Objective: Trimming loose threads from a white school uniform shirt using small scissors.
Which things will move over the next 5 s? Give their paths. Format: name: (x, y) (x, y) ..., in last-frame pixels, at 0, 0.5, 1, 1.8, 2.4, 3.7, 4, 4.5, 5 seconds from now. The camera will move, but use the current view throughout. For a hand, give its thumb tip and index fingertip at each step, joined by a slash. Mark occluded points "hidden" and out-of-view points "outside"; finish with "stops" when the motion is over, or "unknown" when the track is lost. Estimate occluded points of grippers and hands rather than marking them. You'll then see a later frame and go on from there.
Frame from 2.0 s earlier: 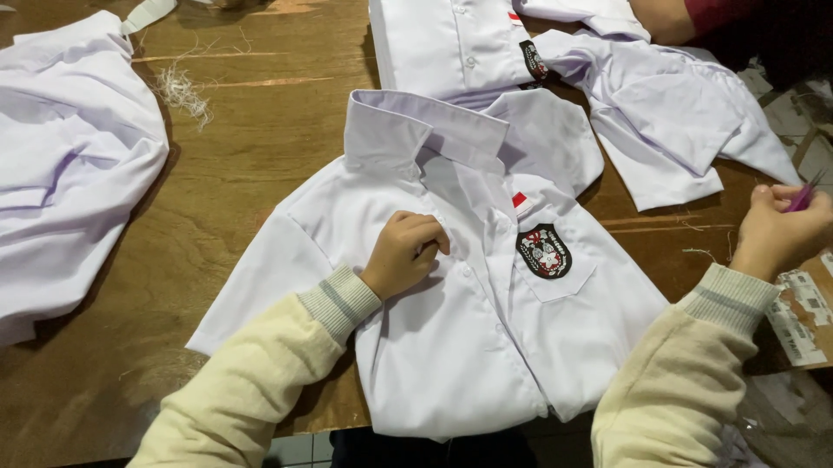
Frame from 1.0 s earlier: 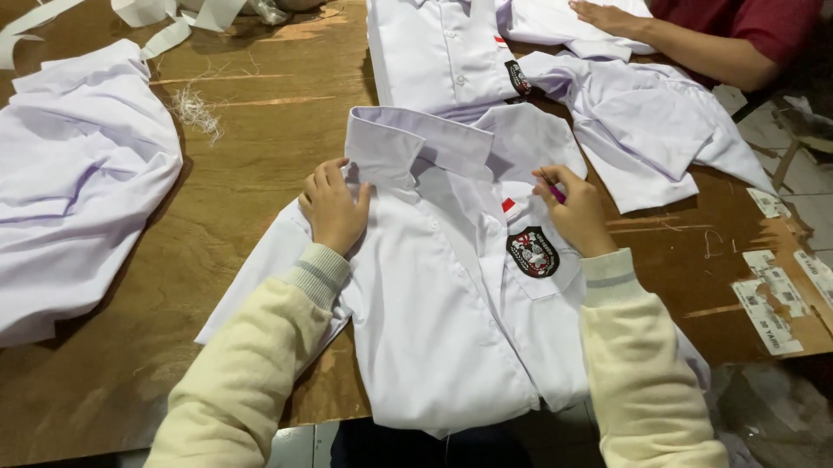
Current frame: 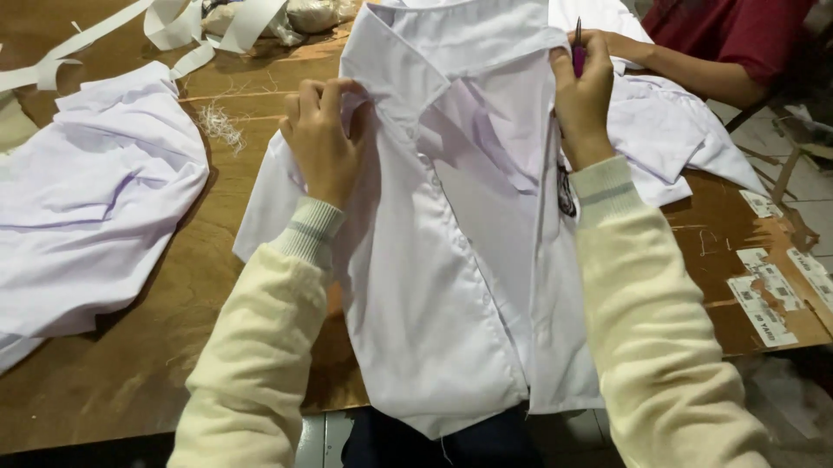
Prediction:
white uniform shirt with badge: (449, 214) (440, 248) (444, 251) (450, 252) (449, 247) (441, 237) stops
small purple thread snips: (578, 52) (494, 153) (471, 233) (475, 231) (478, 219) (474, 221) stops
left hand: (367, 103)/(359, 93) (391, 204)/(396, 189) (433, 241)/(436, 237) (420, 186)/(419, 189) (451, 244)/(439, 234) (441, 250)/(434, 242) (437, 247)/(433, 244) (434, 235)/(430, 234) (439, 246)/(430, 245)
right hand: (557, 48)/(565, 51) (477, 171)/(482, 137) (457, 240)/(455, 235) (460, 245)/(457, 240) (464, 231)/(462, 216) (464, 228)/(462, 204) (463, 228)/(458, 203) (465, 233)/(463, 216) (465, 233)/(461, 216)

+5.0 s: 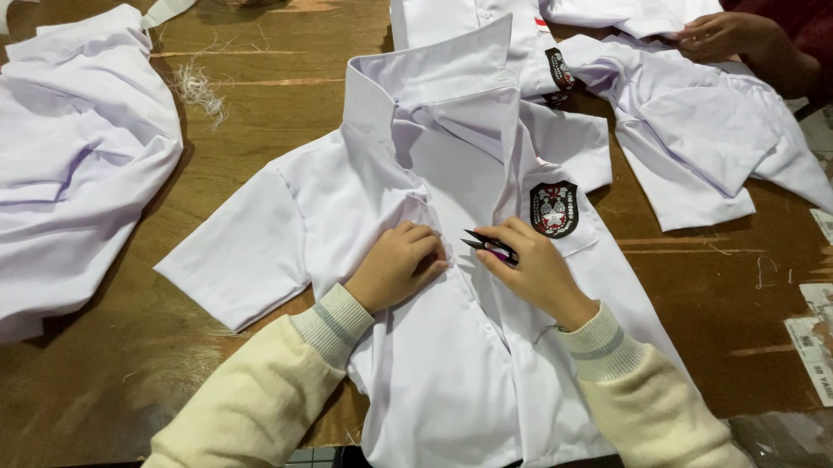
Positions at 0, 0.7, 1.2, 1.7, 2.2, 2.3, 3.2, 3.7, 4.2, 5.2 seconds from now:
small purple thread snips: (492, 247) (491, 247) (484, 260) (469, 265) stops
right hand: (480, 254)/(477, 231) (478, 255)/(476, 233) (473, 270)/(468, 251) (464, 274)/(461, 258) stops

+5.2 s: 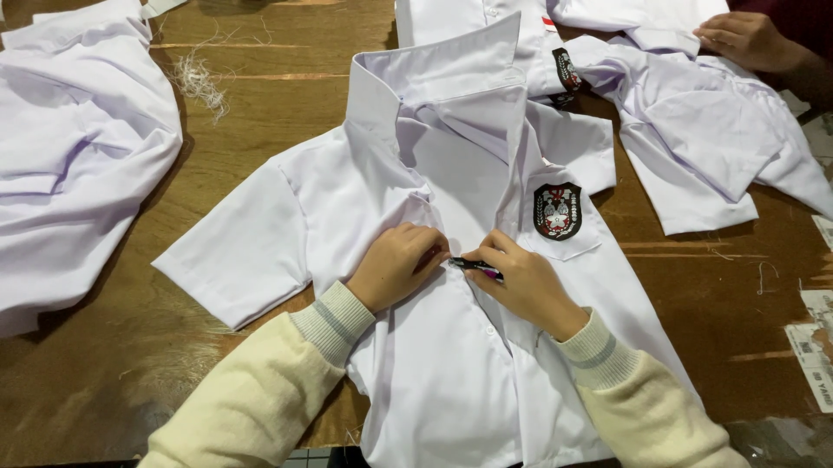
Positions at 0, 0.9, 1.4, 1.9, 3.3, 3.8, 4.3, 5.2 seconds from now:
small purple thread snips: (475, 266) (489, 239) (496, 253) (505, 248) hidden hidden hidden (490, 272)
left hand: (443, 257)/(441, 250) (447, 253)/(446, 252) (464, 265)/(456, 268) (463, 263)/(456, 265) (453, 259)/(459, 256) (453, 274)/(447, 269) (417, 249)/(421, 238) (440, 252)/(450, 237)
right hand: (472, 274)/(470, 261) (486, 245)/(477, 235) (463, 273)/(465, 256) (471, 267)/(476, 251) unknown

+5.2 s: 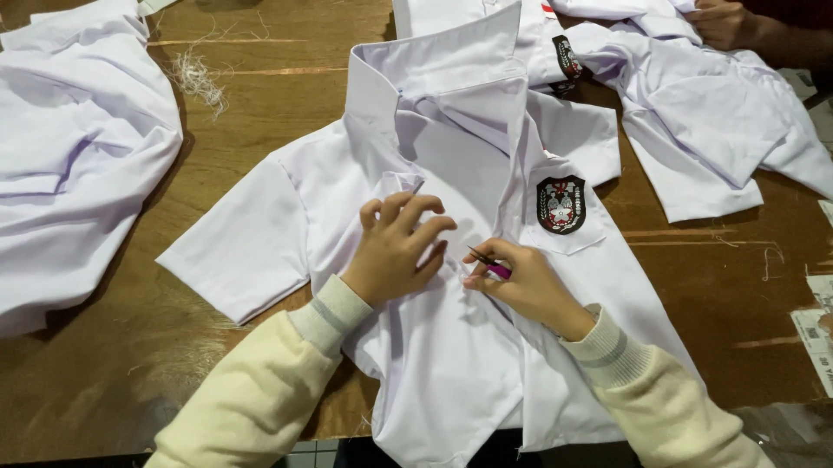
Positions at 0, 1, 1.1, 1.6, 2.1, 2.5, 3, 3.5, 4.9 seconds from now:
small purple thread snips: (491, 264) (505, 256) (504, 253) (515, 244) (509, 280) (495, 278) (489, 279) (491, 279) (512, 258)
left hand: (441, 245)/(450, 230) (467, 294)/(459, 277) (469, 295)/(461, 282) (469, 295)/(470, 278) (468, 291)/(472, 272) (467, 291)/(472, 271) (467, 291)/(472, 277) (465, 278)/(467, 280) (461, 268)/(457, 235)
right hand: (468, 284)/(464, 262) (483, 271)/(482, 254) (482, 267)/(481, 247) (499, 249)/(499, 227) (497, 294)/(493, 270) (486, 287)/(486, 270) (479, 287)/(480, 274) (481, 287)/(482, 276) (473, 271)/(474, 249)

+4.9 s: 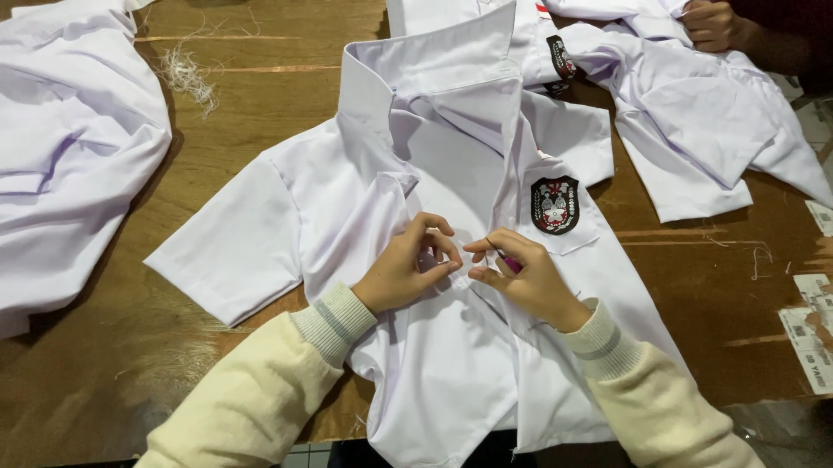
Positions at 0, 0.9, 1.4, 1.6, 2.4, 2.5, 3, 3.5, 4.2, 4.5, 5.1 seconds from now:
white uniform shirt with badge: (452, 247) (450, 248) (451, 248) (451, 249) (451, 250) (450, 249) (452, 249) (454, 252) (465, 268) (473, 270) (474, 273)
small purple thread snips: (506, 259) (671, 206) hidden hidden hidden outside outside (720, 214) (507, 382) (532, 423) outside
left hand: (455, 269)/(451, 236) (455, 264)/(455, 237) (453, 264)/(460, 247) (451, 265)/(460, 251) (434, 277)/(450, 280) (435, 280)/(450, 285) (435, 279)/(455, 277) (451, 287)/(467, 286) (355, 137)/(354, 121) (363, 134)/(377, 87) (316, 81)/(292, 85)
right hand: (467, 272)/(469, 250) (637, 177)/(654, 189) outside outside/(826, 242) outside/(821, 235) outside/(830, 234) (812, 221)/(823, 219) (694, 180)/(707, 178) (504, 389)/(503, 375) (523, 429)/(521, 414) outside

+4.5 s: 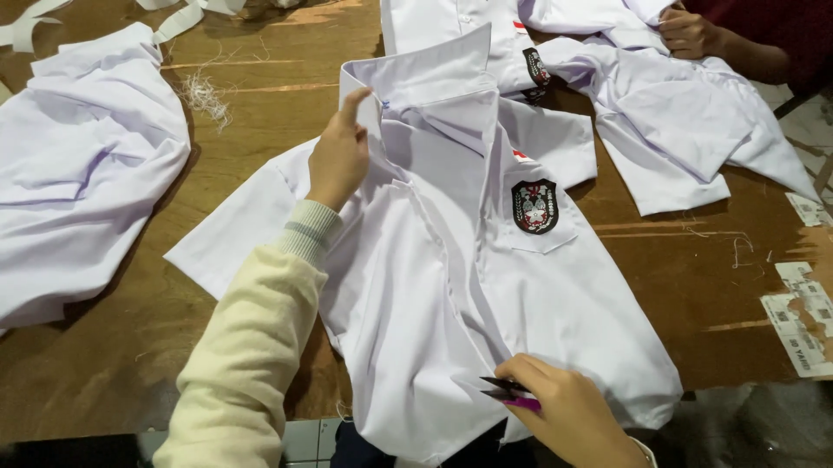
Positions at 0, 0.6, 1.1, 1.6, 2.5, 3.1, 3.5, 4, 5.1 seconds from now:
small purple thread snips: (513, 394) (631, 453) hidden hidden (598, 373) (445, 259) (464, 243) (468, 237) (471, 244)
left hand: (357, 136)/(367, 94) (314, 91)/(293, 94) (296, 131)/(283, 133) (303, 130)/(292, 132) (314, 130)/(301, 120) (311, 111)/(320, 92) (412, 247)/(422, 238) (438, 283)/(435, 260) (432, 278)/(430, 265)
right hand: (505, 400)/(502, 385) (600, 454)/(604, 444) (570, 439)/(515, 433) (551, 454)/(505, 437) (560, 374)/(552, 356) (430, 300)/(433, 273) (442, 285)/(449, 259) (444, 274)/(452, 250) (442, 268)/(453, 252)

